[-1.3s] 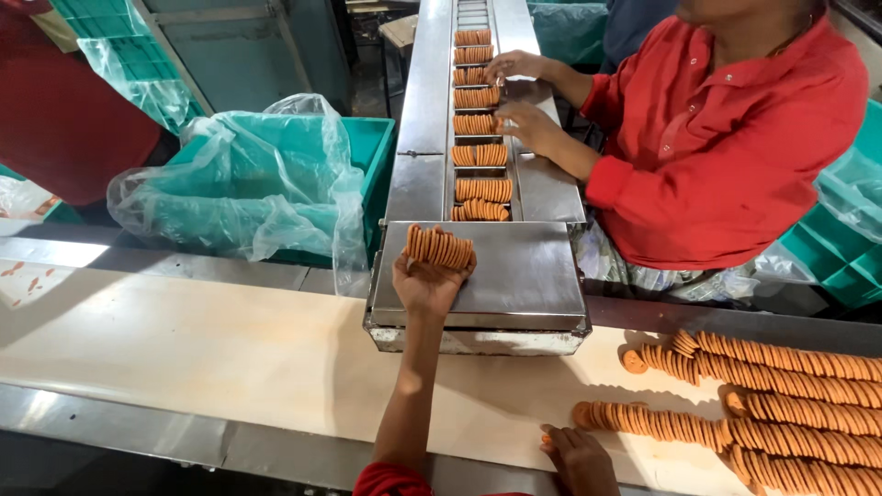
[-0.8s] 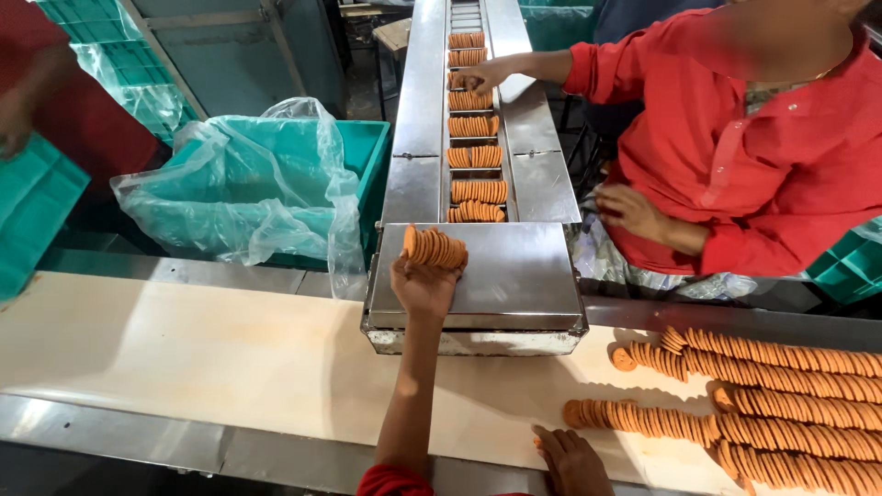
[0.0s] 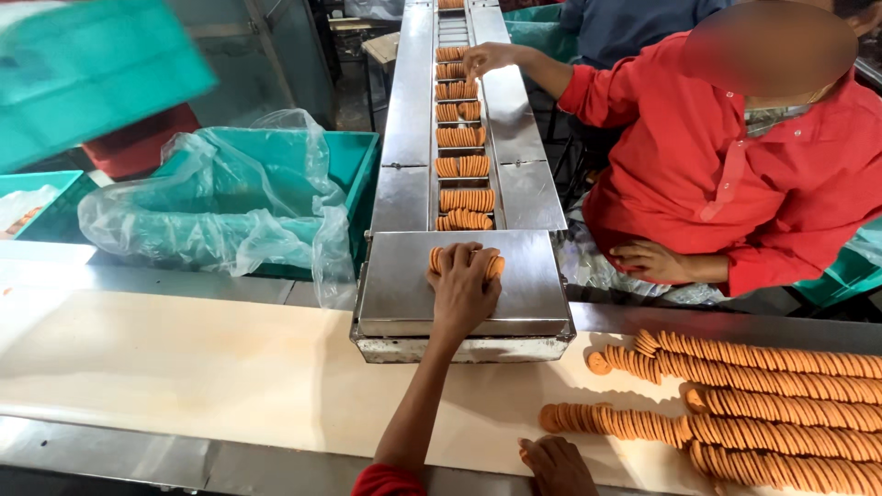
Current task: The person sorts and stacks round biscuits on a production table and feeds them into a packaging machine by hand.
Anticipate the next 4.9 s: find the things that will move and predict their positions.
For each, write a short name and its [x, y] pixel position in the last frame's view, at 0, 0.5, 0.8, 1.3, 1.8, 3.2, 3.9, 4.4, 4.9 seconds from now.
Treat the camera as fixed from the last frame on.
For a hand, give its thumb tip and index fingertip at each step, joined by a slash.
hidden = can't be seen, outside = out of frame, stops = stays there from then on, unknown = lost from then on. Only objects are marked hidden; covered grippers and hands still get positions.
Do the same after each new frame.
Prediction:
stack of round orange biscuits: [466, 262] [465, 260] [464, 259] [462, 259] [456, 262] [446, 261] [410, 263] [420, 270] [418, 271]
left hand: [494, 281]/[493, 256] [492, 280]/[497, 256] [488, 279]/[496, 257] [490, 279]/[495, 259] [484, 280]/[488, 264] [484, 262]/[483, 252] [448, 264]/[445, 254] [458, 270]/[450, 260] [455, 274]/[449, 267]
right hand: [528, 463]/[523, 442] [522, 462]/[515, 438] [514, 456]/[495, 437] [503, 468]/[484, 442] [499, 479]/[483, 458] [513, 454]/[503, 437] [529, 461]/[513, 441] [520, 476]/[504, 450] [511, 480]/[497, 463]

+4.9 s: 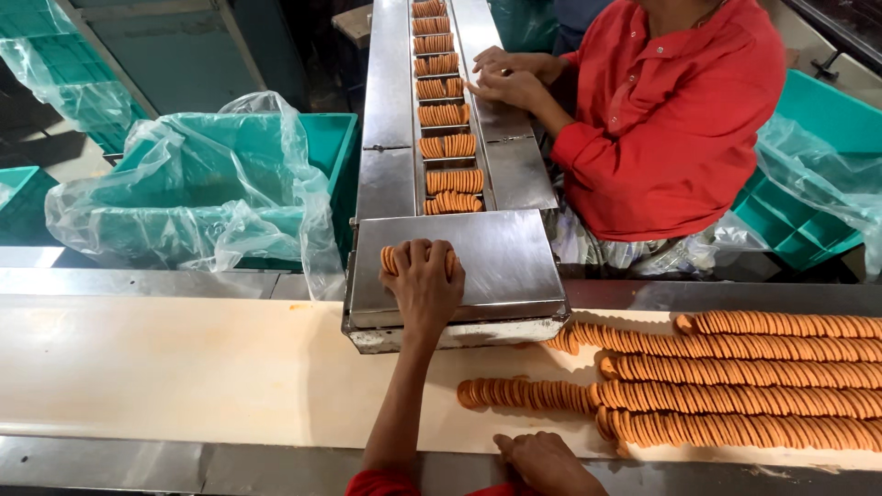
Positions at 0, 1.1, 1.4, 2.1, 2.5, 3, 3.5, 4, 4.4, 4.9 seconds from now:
stack of round orange biscuits: [418, 260] [419, 259] [432, 240] [454, 191] [454, 191] hidden hidden hidden hidden hidden
stack of round orange biscuits: [557, 395] [557, 395] [557, 395] [557, 395] [557, 395] [500, 364] [482, 380] [497, 350] [468, 175] [453, 191]
stack of round orange biscuits: [493, 393] [493, 393] [493, 393] [493, 393] [493, 393] [446, 361] [431, 376] [445, 367] [468, 388] [500, 397]
left hand: [454, 261]/[447, 255] [455, 263]/[447, 256] [454, 270]/[458, 255] [495, 239]/[485, 210] [499, 400]/[505, 385] [429, 364]/[424, 351] [449, 397]/[446, 365] [468, 384]/[468, 360] [490, 416]/[492, 386] [517, 424]/[523, 396]
right hand: [518, 458]/[503, 442] [516, 466]/[499, 457] [512, 468]/[500, 457] [519, 461]/[508, 448] [512, 405]/[509, 393] [522, 393]/[513, 351] [451, 410]/[458, 369] [477, 373]/[471, 350] [448, 200]/[443, 171] [454, 281]/[451, 250]

